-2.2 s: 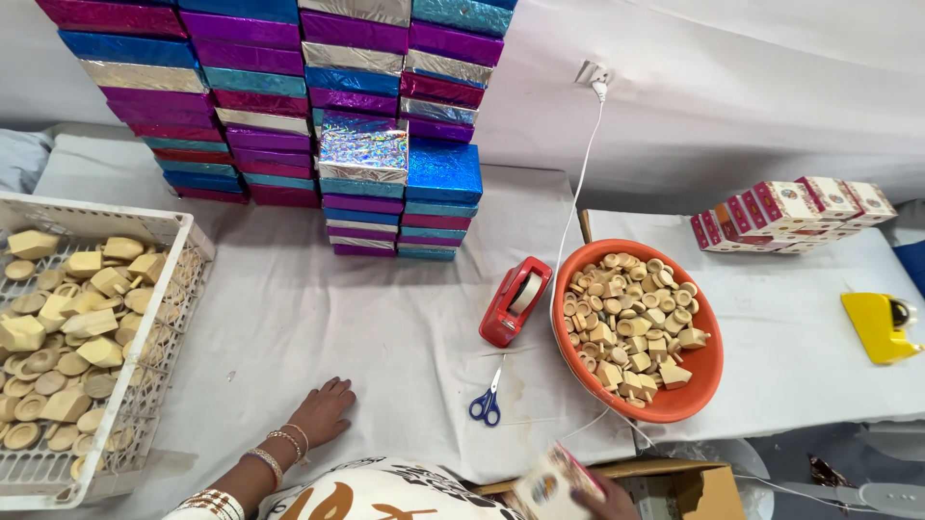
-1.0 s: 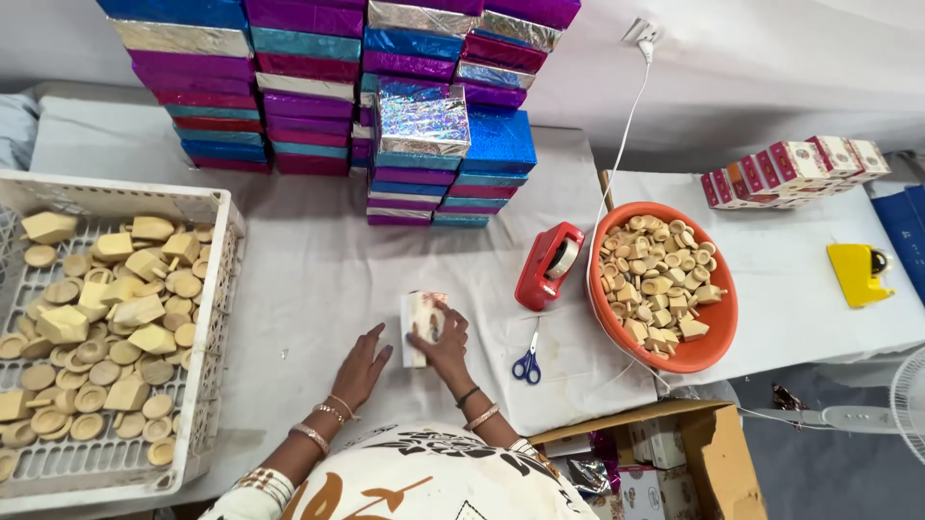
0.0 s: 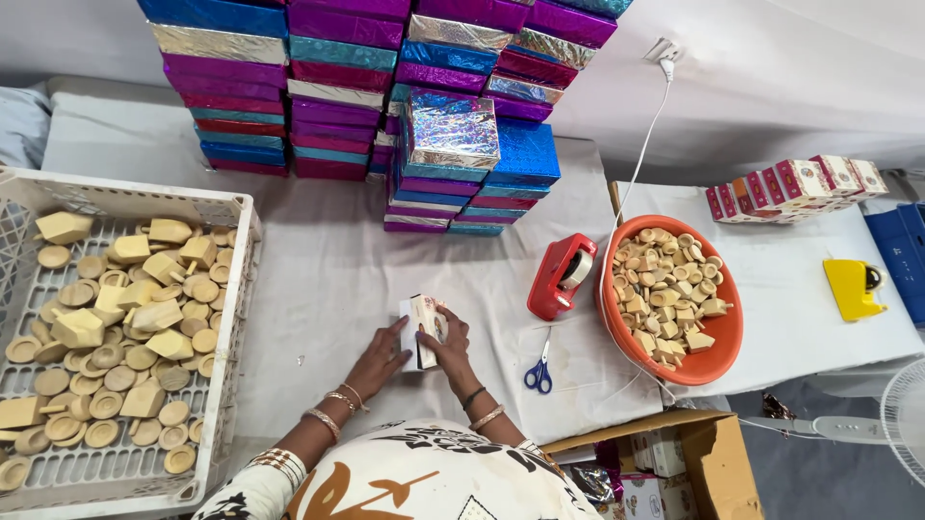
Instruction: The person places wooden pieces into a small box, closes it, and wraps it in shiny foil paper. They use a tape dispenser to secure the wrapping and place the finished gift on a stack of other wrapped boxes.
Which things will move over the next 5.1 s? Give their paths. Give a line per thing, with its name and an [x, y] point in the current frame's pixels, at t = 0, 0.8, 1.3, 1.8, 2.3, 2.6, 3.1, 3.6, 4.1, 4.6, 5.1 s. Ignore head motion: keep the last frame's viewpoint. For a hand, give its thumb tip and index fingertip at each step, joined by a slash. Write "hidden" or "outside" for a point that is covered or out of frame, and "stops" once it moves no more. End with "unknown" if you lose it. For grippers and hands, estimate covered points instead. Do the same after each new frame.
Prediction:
floral printed box lid: [426, 331] [464, 331] [463, 332] [454, 297] stops
white box base: [409, 334] [402, 313] stops
faceted wooden spinning top: [156, 315] [156, 315] [160, 320] [373, 316] [400, 331] stops
faceted wooden spinning top: [171, 344] [171, 344] [171, 344] [171, 344] [171, 344] [171, 344] [171, 344] [171, 344] [179, 343] [265, 296] [396, 296]
left hand: [410, 355]/[406, 319] [326, 325]/[327, 314] [171, 336]/[170, 305] [368, 333]/[370, 304] [394, 344]/[398, 327] [391, 342]/[393, 336] [398, 356]/[409, 332] [383, 334]/[389, 317] [204, 344]/[168, 327] [269, 312]/[260, 282] [400, 316]/[404, 289]
right hand: [416, 335]/[438, 305] [513, 313]/[502, 308] [484, 341]/[501, 315] [490, 348]/[502, 331] [422, 356]/[417, 336] [427, 349]/[427, 344] [431, 343]/[429, 339] [418, 354]/[422, 326] [418, 353]/[424, 320] [426, 347]/[426, 323] [427, 349]/[421, 332]

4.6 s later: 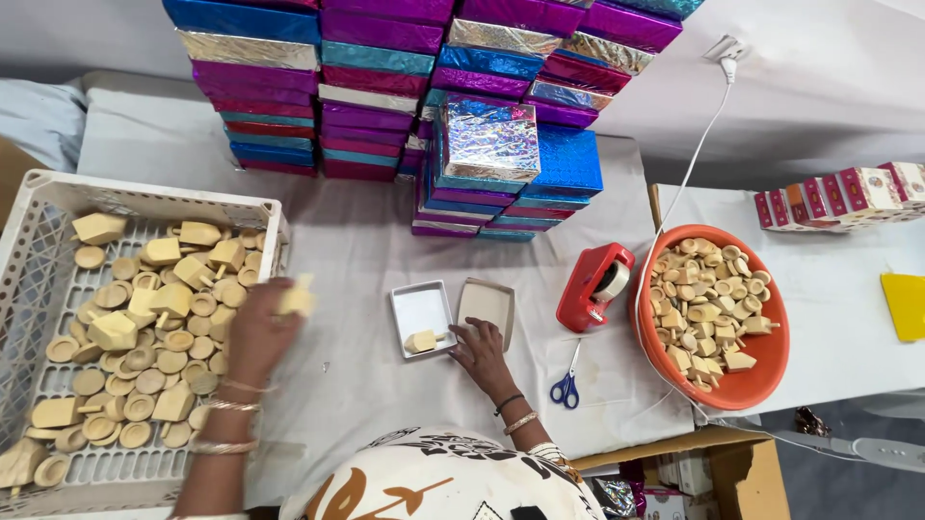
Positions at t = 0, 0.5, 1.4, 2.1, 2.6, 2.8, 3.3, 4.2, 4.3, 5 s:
faceted wooden spinning top: [295, 299] [423, 299] [430, 295] [436, 294] [437, 292] [435, 293] [421, 297] stops
round wooden spinning top: hidden hidden hidden hidden hidden hidden hidden [185, 290] [166, 295] [171, 316]
left hand: [298, 313]/[290, 283] [426, 318]/[430, 291] [425, 310]/[426, 286] [428, 305]/[432, 284] [433, 302]/[432, 282] [433, 304]/[428, 282] [400, 304]/[395, 284] [194, 290]/[192, 293] [175, 295]/[176, 282] [182, 326]/[174, 306]
right hand: [451, 351]/[452, 326] [452, 353]/[446, 335] [444, 351]/[447, 332] [429, 356]/[431, 320] [435, 353]/[430, 324] [435, 353]/[429, 326] [435, 355]/[435, 329] [469, 365]/[480, 337] [474, 365]/[486, 339] [481, 361]/[493, 338]

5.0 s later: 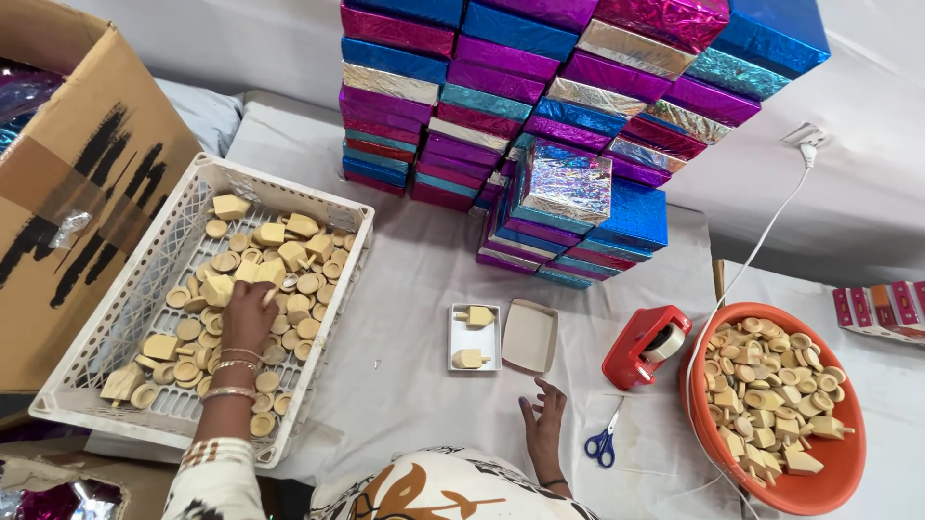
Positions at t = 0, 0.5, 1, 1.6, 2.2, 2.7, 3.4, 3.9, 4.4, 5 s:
floral printed box lid: [529, 335] [529, 335] [529, 335] [529, 335] [529, 335] [529, 335] [529, 335] [525, 327] [536, 325] [472, 331]
round wooden spinning top: [269, 293] [435, 344] [486, 365] [488, 374] [468, 384] [469, 341] [459, 341] [463, 337] [463, 337] hidden
left hand: [274, 303]/[273, 286] [437, 352]/[442, 331] [478, 372]/[489, 344] [487, 388]/[490, 363] [460, 410]/[469, 385] [452, 359]/[454, 334] [448, 370]/[448, 366] [448, 367]/[448, 363] [448, 350]/[450, 342] [441, 343]/[431, 313]
right hand: [521, 399]/[537, 379] [476, 368]/[477, 349] [493, 370]/[493, 354] [496, 377]/[495, 367] [464, 393]/[469, 378] [465, 345]/[478, 327] [461, 343]/[468, 327] [489, 334]/[492, 325] [523, 368]/[523, 364] [482, 356]/[490, 341]

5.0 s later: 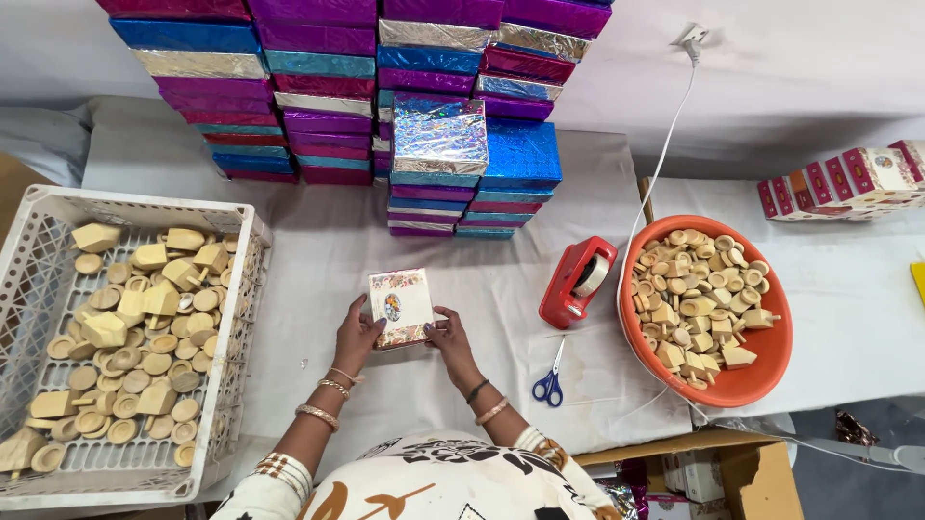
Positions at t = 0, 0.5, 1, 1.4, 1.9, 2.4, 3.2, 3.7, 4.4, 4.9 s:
floral printed box lid: [400, 306] [401, 312] [402, 318] [402, 321] [403, 325] [400, 328] [403, 332] [407, 326] [413, 309] [416, 310]
left hand: [385, 322]/[369, 294] [386, 329]/[371, 308] [384, 331]/[375, 334] [383, 337]/[374, 340] [384, 341]/[383, 351] [384, 347]/[382, 362] [394, 361]/[381, 359] [412, 377]/[401, 308] [406, 354]/[426, 318] [391, 361]/[413, 335]
right hand: [427, 326]/[433, 308] [425, 326]/[432, 314] [430, 325]/[430, 325] [429, 329]/[432, 334] [433, 331]/[435, 342] [437, 336]/[437, 345] [438, 343]/[432, 350] [445, 340]/[439, 344] [441, 333]/[441, 330] [440, 335]/[443, 325]

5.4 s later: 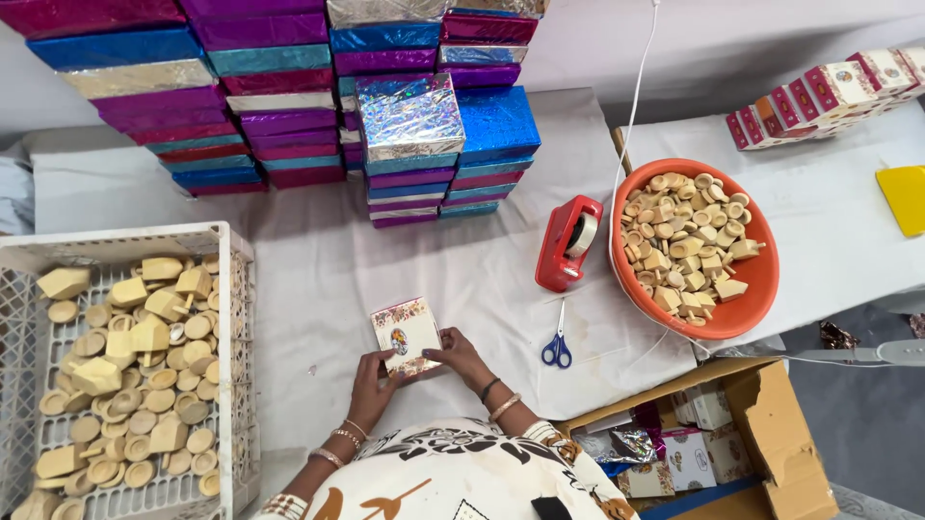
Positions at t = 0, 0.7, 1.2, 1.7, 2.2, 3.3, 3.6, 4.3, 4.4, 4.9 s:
floral printed box lid: [408, 338] [404, 310] [404, 320] [389, 325] [408, 300] stops
magenta and silver foil sheet: [619, 445] [619, 445] [619, 445] [619, 445] [619, 445] [627, 432] [648, 430] [577, 336] [558, 334] [497, 342]
left hand: [404, 376]/[393, 349] [389, 327]/[360, 303] [383, 314]/[375, 283] [358, 321]/[339, 287] [351, 339]/[340, 312] [390, 340]/[393, 324] [429, 338]/[438, 324] [523, 375]/[524, 309] [513, 370]/[503, 307] [491, 355]/[490, 344]
right hand: [425, 350]/[435, 335] [498, 350]/[498, 340] [633, 499]/[627, 511] [583, 486]/[595, 488] [623, 462]/[655, 459] [627, 458]/[627, 458] [646, 459]/[647, 464] [536, 401]/[550, 395] [526, 393]/[538, 386] [499, 384]/[511, 374]

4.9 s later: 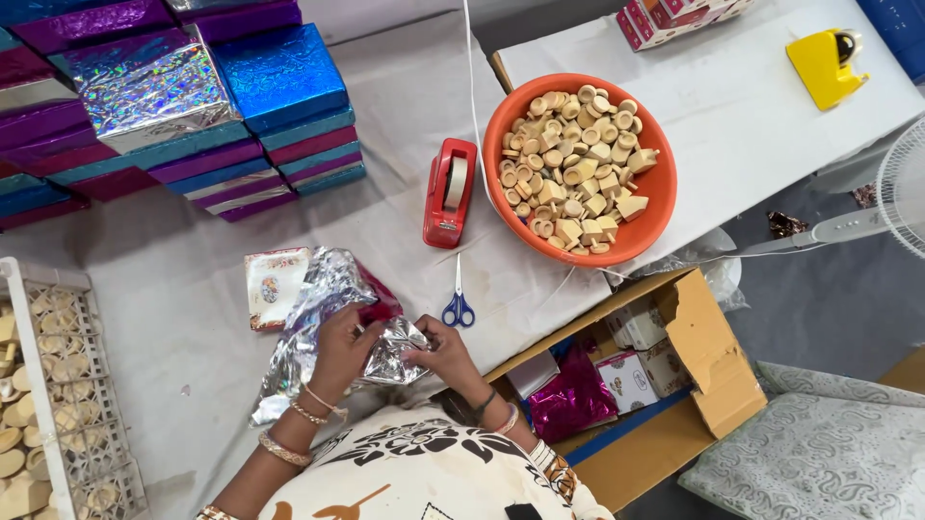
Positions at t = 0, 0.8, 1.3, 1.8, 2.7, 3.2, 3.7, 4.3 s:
magenta and silver foil sheet: [318, 332] [243, 346] [224, 337] [223, 333] [238, 342] [237, 337] [230, 344] [210, 366]
magenta and silver foil sheet: [393, 347] [511, 354] [523, 385] [513, 396] [546, 390] [505, 386] [518, 381] [491, 406]
left hand: [383, 327]/[383, 315] [300, 316]/[297, 308] [294, 328]/[291, 327] [283, 336]/[279, 334] [289, 339]/[286, 333] [287, 343]/[282, 336] [281, 353]/[279, 345] [277, 355]/[272, 359]
right hand: [401, 355]/[414, 341] [555, 381]/[562, 373] [539, 395]/[537, 390] [541, 373]/[560, 367] [575, 373]/[577, 363] [547, 369]/[547, 368] [492, 391]/[522, 371] [496, 381]/[497, 391]

